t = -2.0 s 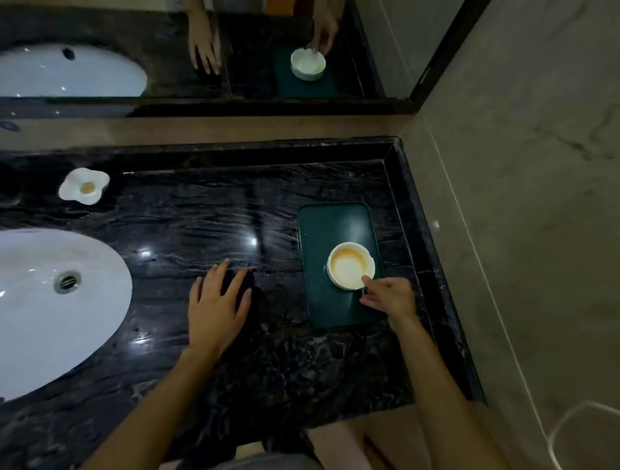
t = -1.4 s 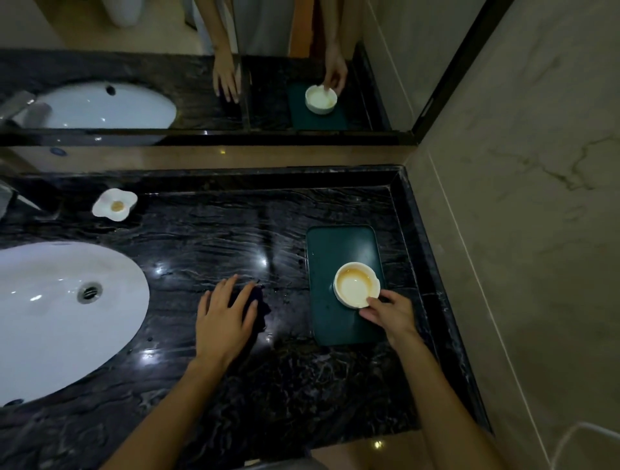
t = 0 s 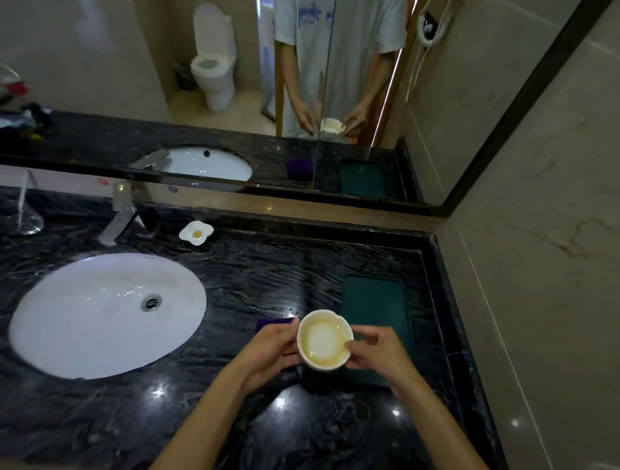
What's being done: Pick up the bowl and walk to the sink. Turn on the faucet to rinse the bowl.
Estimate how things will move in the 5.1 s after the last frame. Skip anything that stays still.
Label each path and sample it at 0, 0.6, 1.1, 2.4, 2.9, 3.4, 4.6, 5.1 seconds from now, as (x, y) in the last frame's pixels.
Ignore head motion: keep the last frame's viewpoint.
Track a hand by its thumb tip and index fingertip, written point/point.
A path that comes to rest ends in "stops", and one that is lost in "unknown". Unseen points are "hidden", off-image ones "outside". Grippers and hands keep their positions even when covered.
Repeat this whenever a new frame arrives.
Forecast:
small white bowl: (325, 340) (254, 357) (110, 376) (77, 279) (109, 276) (121, 275) stops
left hand: (301, 323)/(317, 331) (225, 352)/(241, 358) (71, 367)/(98, 374) (56, 282)/(68, 281) (91, 277)/(103, 279) (103, 274)/(114, 278) (109, 276)/(120, 280) (109, 277)/(122, 279)
right hand: (345, 346)/(344, 330) (274, 357)/(273, 340) (134, 373)/(134, 360) (118, 236)/(111, 243) (132, 208)/(115, 216) (132, 205)/(119, 217) (136, 276)/(134, 274) (129, 273)/(134, 271)

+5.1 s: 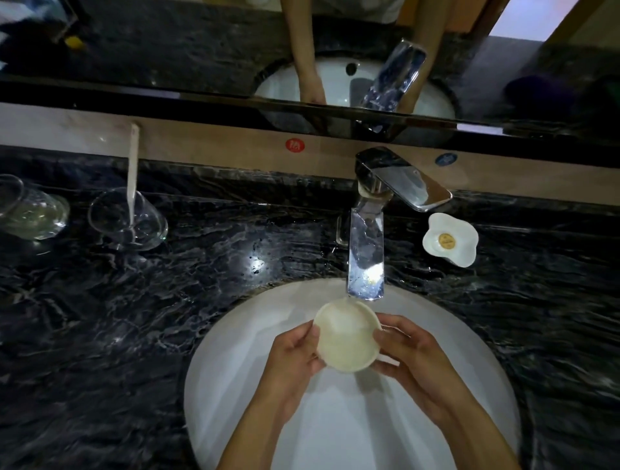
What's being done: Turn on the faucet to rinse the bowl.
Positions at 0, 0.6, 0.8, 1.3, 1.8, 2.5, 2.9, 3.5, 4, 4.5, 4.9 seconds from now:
small white bowl: (347, 335) (343, 335) (341, 332) (339, 331) (334, 334) (333, 335) (335, 334) (342, 337) (349, 337) (346, 332) (343, 337)
left hand: (316, 327)/(331, 326) (313, 324)/(326, 312) (311, 326)/(326, 322) (311, 323)/(318, 311) (309, 322)/(317, 321) (307, 329)/(319, 327) (306, 330)/(309, 313) (317, 331)/(317, 311) (323, 327)/(329, 326) (321, 332)/(327, 317) (321, 329)/(324, 316)
right hand: (374, 335)/(369, 322) (372, 341)/(364, 324) (372, 332)/(367, 314) (364, 334)/(357, 318) (362, 333)/(349, 331) (361, 331)/(351, 322) (364, 339)/(358, 317) (366, 343)/(360, 322) (376, 337)/(361, 330) (374, 332)/(375, 310) (369, 341)/(360, 318)

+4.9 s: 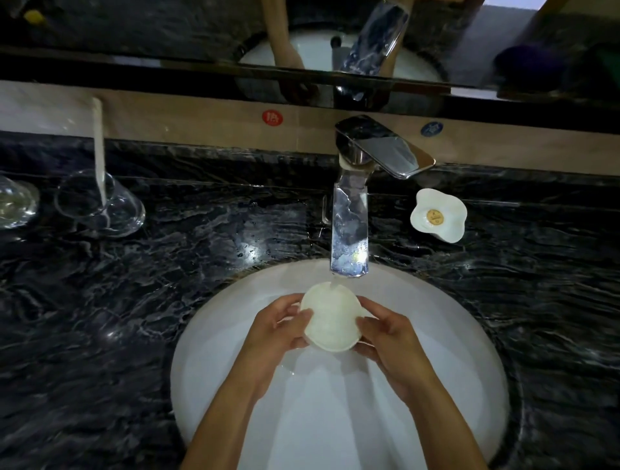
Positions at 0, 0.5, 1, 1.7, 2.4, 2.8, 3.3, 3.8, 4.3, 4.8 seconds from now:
small white bowl: (331, 317) (332, 312) (339, 314) (330, 306) (336, 311) (333, 308) (334, 307) (329, 303) (332, 308) (321, 305)
left hand: (308, 310)/(311, 297) (303, 281)/(326, 299) (342, 289)/(342, 275) (328, 283)/(331, 268) (338, 296)/(337, 277) (334, 292)/(335, 275) (334, 290)/(337, 280) (333, 309)/(328, 271) (326, 294)/(330, 273) (306, 283)/(310, 281)
right hand: (357, 321)/(348, 298) (343, 336)/(357, 301) (336, 329)/(346, 297) (322, 327)/(325, 279) (332, 324)/(334, 278) (327, 335)/(333, 275) (328, 342)/(333, 274) (326, 332)/(321, 283) (326, 345)/(334, 280) (340, 308)/(333, 285)

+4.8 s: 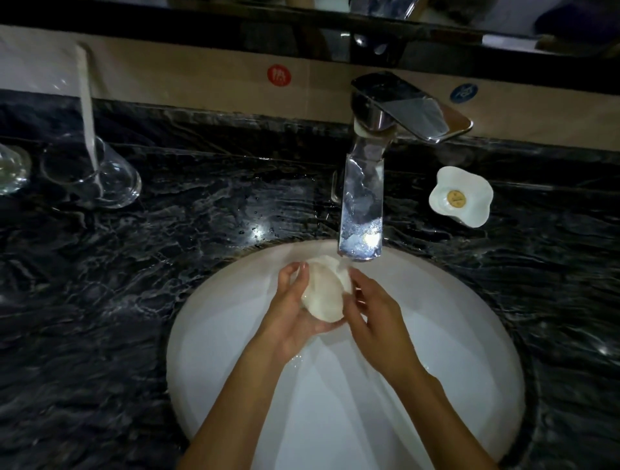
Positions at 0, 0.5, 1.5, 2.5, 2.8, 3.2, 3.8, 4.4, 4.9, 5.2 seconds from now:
small white bowl: (326, 289) (331, 288) (336, 292) (328, 288) (329, 285) (326, 288) (329, 289) (332, 296) (330, 302) (327, 296)
left hand: (312, 265)/(316, 263) (308, 286)/(312, 264) (313, 291)/(322, 279) (301, 281)/(305, 263) (305, 288)/(315, 272) (299, 282)/(303, 260) (305, 275)/(309, 261) (305, 297)/(306, 281) (303, 306)/(300, 290) (299, 303)/(295, 285)
right hand: (347, 293)/(341, 269) (361, 289)/(354, 272) (364, 287)/(350, 286) (353, 295)/(346, 282) (355, 280)/(352, 272) (353, 296)/(344, 282) (355, 300)/(340, 298) (364, 296)/(353, 285) (453, 180)/(413, 186) (447, 136)/(399, 153)

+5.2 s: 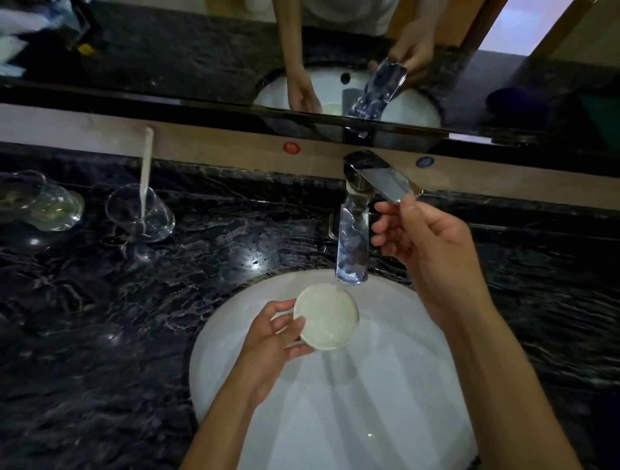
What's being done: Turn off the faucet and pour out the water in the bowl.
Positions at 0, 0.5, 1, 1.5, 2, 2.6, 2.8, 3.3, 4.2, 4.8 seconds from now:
small white bowl: (325, 316) (322, 314) (322, 326) (324, 335) (337, 318) (358, 298) (348, 322) (360, 303) (364, 291) (366, 309)
chrome faucet lever: (385, 177) (383, 190) stops
left hand: (303, 321)/(300, 307) (299, 319)/(295, 305) (295, 329)/(293, 306) (293, 342)/(299, 326) (295, 342)/(299, 300) (306, 331)/(319, 283) (299, 348)/(311, 309) (310, 329)/(325, 294) (311, 320)/(325, 281) (315, 342)/(327, 304)
right hand: (407, 199)/(377, 209) (399, 234)/(380, 248) (357, 326)/(339, 321) (366, 336)/(352, 320) (395, 322)/(373, 300) (421, 311)/(398, 260) (414, 345)/(380, 292) (425, 343)/(393, 266) (429, 335)/(400, 266) (429, 341)/(399, 280)

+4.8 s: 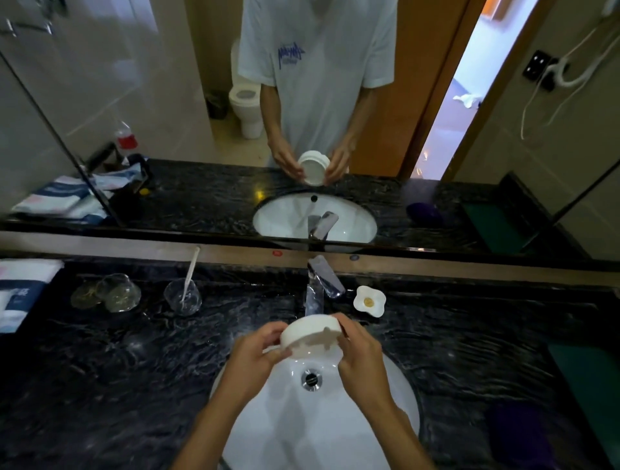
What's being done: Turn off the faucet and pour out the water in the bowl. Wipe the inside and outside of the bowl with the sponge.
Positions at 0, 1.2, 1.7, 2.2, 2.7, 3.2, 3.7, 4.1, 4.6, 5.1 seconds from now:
small white bowl: (312, 334) (349, 381) (346, 390) (339, 405) (341, 426) (344, 423) (354, 432) (339, 441) (346, 458) (347, 451)
purple sponge: (520, 436) (518, 437) (518, 435) (465, 435) (345, 415) (340, 424) (363, 436) (348, 454) (351, 457) (357, 452)
left hand: (288, 353)/(292, 330) (330, 393)/(348, 393) (326, 403)/(341, 404) (320, 411)/(320, 412) (326, 419)/(336, 425) (330, 412)/(346, 416) (338, 408)/(349, 421) (327, 415)/(335, 428) (331, 434)/(344, 446) (331, 421)/(341, 439)
right hand: (345, 351)/(326, 319) (519, 433)/(528, 433) (502, 424)/(511, 426) (461, 424)/(454, 410) (348, 446)/(349, 411) (334, 440)/(335, 425) (375, 445)/(349, 432) (379, 450)/(362, 439) outside/(349, 452) outside/(369, 456)

